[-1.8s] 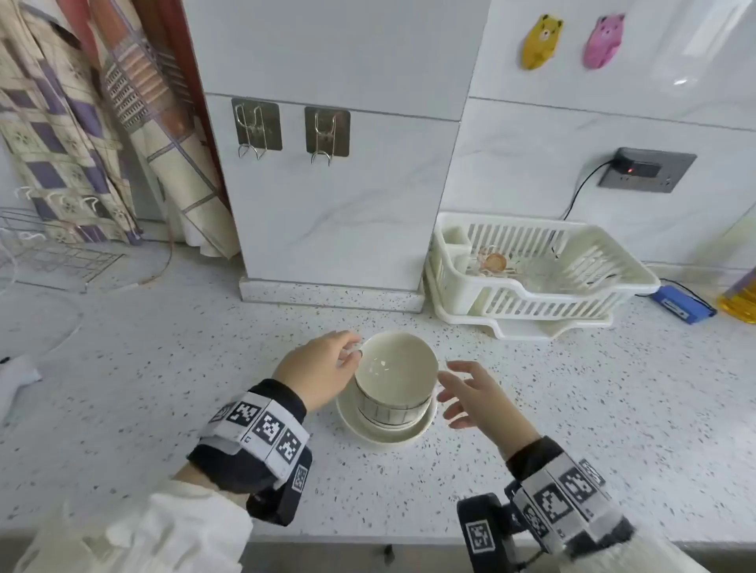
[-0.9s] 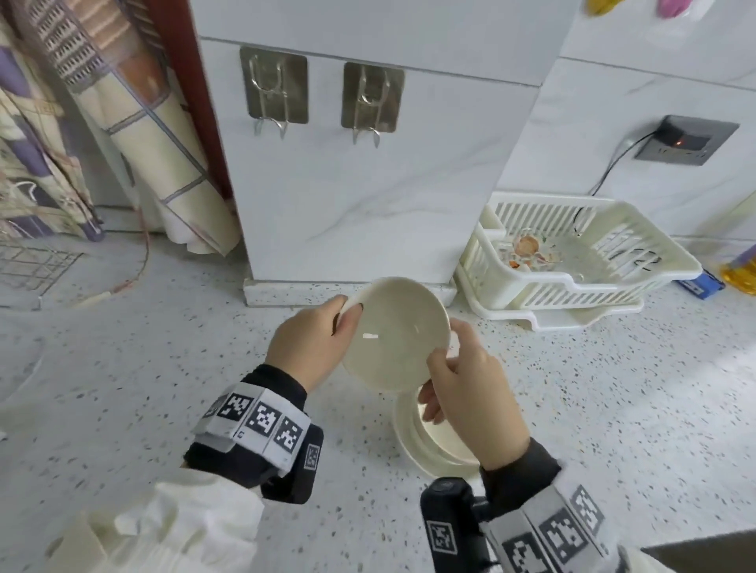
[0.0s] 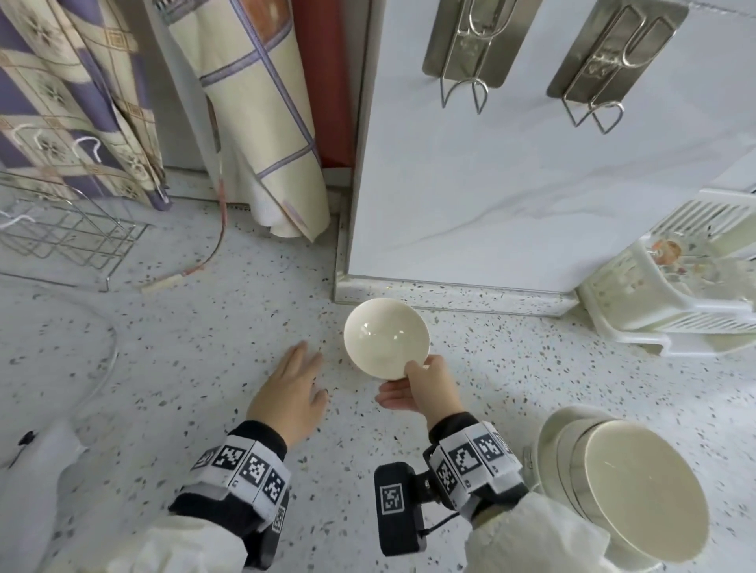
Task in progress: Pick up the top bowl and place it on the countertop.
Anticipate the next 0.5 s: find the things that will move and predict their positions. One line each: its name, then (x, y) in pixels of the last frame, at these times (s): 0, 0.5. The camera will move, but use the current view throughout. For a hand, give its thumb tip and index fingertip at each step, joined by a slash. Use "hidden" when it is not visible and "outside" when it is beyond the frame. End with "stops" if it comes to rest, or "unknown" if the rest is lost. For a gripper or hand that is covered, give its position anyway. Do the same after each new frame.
left hand: (324, 382)/(320, 342) (337, 393)/(333, 365)
right hand: (409, 371)/(407, 354) (450, 384)/(445, 359)

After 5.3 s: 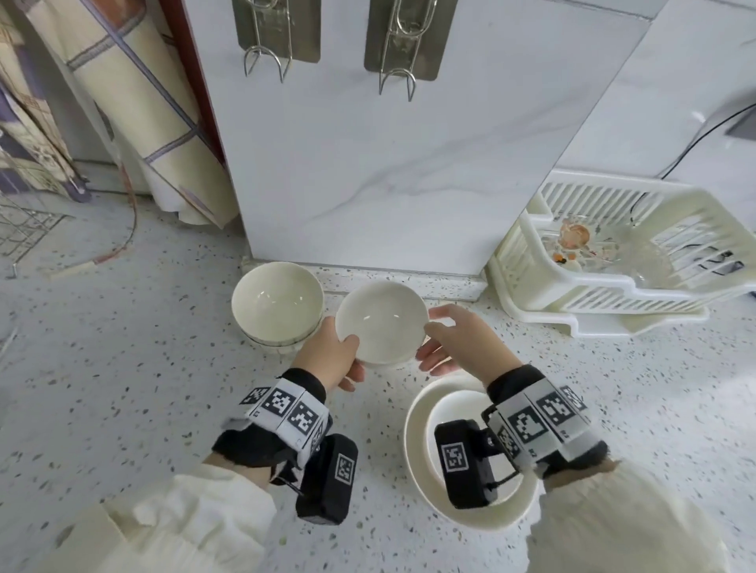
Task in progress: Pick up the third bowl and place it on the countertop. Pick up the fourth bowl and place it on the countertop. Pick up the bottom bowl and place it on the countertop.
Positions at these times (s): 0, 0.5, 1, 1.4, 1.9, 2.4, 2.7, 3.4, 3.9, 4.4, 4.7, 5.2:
small white bowl: (455, 419) (455, 419) (455, 419) (455, 419) (451, 438) (455, 377) (408, 321) (385, 303) stops
large white bowl: (467, 461) (467, 461) (467, 461) (467, 461) (467, 461) (467, 461) (467, 461) (467, 461) (467, 461) (469, 451) (480, 436) (490, 341)
left hand: (351, 338)/(354, 326) (352, 333)/(345, 315) (372, 344)/(355, 311) (431, 427)/(419, 380) (438, 454)/(413, 382) (431, 385)/(423, 366) (389, 319)/(380, 317) (357, 309)/(353, 299) (372, 320)/(356, 295) (417, 427)/(410, 405) (424, 420)/(426, 395) (457, 361)/(440, 350)
right hand: (429, 326)/(420, 310) (445, 334)/(431, 330) (500, 381)/(495, 382) (512, 430)/(520, 426) (512, 458)/(504, 427) (520, 398)/(500, 372) (461, 338)/(443, 322) (427, 315)/(413, 296) (452, 308)/(453, 292) (508, 449)/(509, 436) (531, 452)/(514, 430) (513, 381)/(511, 368)

